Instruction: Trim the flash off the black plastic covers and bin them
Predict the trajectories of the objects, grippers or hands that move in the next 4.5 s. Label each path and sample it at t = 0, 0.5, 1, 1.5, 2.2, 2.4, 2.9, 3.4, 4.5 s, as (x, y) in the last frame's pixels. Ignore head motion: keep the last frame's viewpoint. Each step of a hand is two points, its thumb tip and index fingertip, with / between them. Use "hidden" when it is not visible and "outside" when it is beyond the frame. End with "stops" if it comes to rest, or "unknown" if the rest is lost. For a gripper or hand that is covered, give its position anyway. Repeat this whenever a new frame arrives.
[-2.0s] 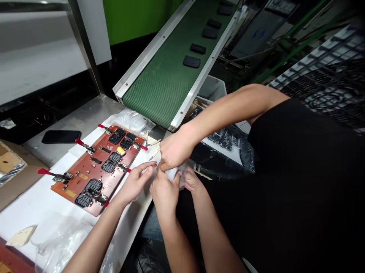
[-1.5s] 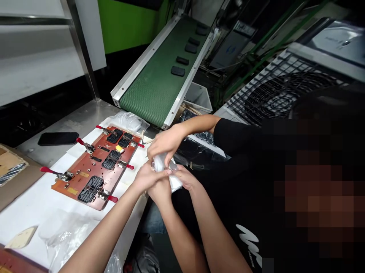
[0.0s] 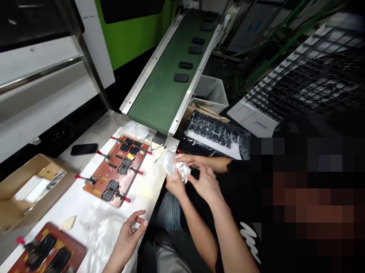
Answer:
large clear plastic bag: (106, 239) (106, 239) (106, 239) (106, 239) (105, 248) (100, 248) (105, 247) (105, 252) (110, 241)
left hand: (146, 219)/(146, 213) outside outside (69, 245)/(73, 233) (88, 215)/(86, 215) (81, 219)/(78, 219) (107, 201)/(107, 201) (105, 215)/(106, 211) (102, 247)/(108, 231)
right hand: (188, 172)/(193, 164) outside outside (102, 253)/(105, 231) (160, 170)/(153, 178) (150, 187)/(143, 192) (106, 202)/(106, 200) (104, 207)/(108, 205) (108, 194)/(110, 193)

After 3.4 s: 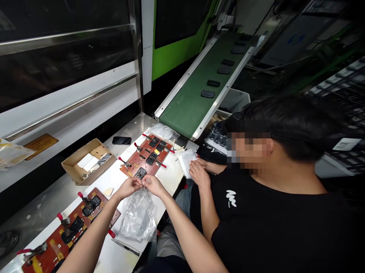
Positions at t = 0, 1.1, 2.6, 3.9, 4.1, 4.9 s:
left hand: (144, 187)/(143, 185) (139, 209)/(140, 202) (133, 217)/(134, 229) (132, 224)/(131, 228) (131, 226)/(127, 231) (135, 208)/(137, 216)
right hand: (142, 182)/(144, 182) (145, 174)/(145, 174) (139, 226)/(134, 224) (135, 224)/(138, 229) (133, 225)/(137, 228) (139, 232)/(143, 234)

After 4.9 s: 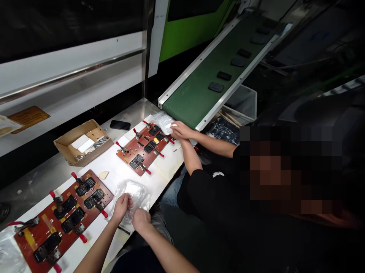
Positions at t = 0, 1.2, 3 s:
large clear plastic bag: (132, 200) (132, 200) (125, 222)
left hand: (130, 192)/(131, 200) (131, 206)/(128, 201) (116, 219)/(117, 208)
right hand: (132, 214)/(136, 216) (136, 205)/(141, 202) unknown

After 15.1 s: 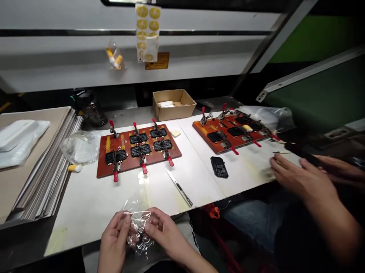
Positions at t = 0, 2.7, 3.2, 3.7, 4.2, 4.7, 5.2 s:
black plastic cover: (219, 167) (185, 163) (127, 142) (111, 138) (112, 138) (114, 140) (116, 139)
left hand: (131, 215)/(131, 217) (182, 160)/(180, 163) (110, 148)/(112, 147) (109, 142)/(110, 135) (110, 142)/(111, 136) (111, 143)/(111, 137) (156, 145)/(158, 139)

